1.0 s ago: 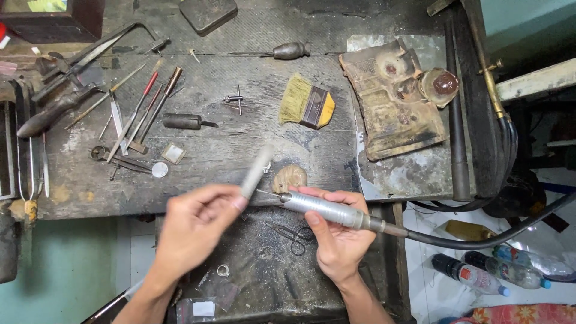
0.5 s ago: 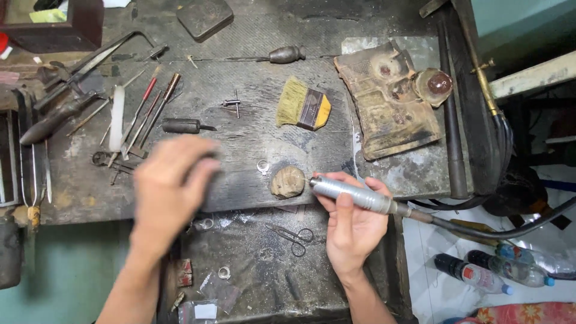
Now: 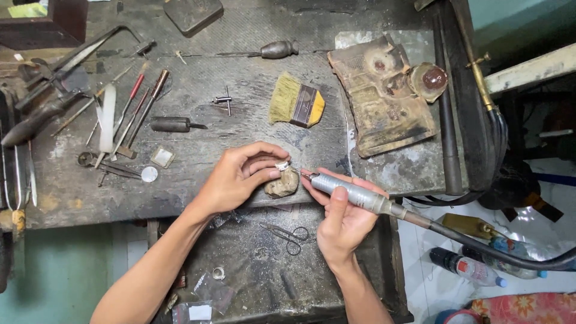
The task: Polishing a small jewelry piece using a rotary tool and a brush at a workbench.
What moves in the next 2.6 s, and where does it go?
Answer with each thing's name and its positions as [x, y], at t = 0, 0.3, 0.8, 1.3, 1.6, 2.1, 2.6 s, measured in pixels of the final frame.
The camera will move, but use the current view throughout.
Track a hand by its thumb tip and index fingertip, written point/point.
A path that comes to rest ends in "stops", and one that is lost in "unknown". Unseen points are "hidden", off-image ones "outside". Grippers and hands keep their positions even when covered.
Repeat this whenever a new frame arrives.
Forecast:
silver rotary tool handpiece: [351, 193] [344, 192] [342, 191] [340, 187] [339, 189] [338, 190] [344, 190]
left hand: [278, 174]/[286, 155] [280, 172]/[287, 163] [283, 171]/[286, 166] [283, 170]/[284, 171] [283, 170]/[283, 173] [283, 170]/[283, 172] [281, 169]/[281, 168]
right hand: [339, 187]/[351, 180] [333, 185]/[349, 179] [330, 183]/[347, 179] [318, 178]/[331, 168] [312, 177]/[323, 168] [308, 179]/[320, 169] [315, 181]/[328, 171]

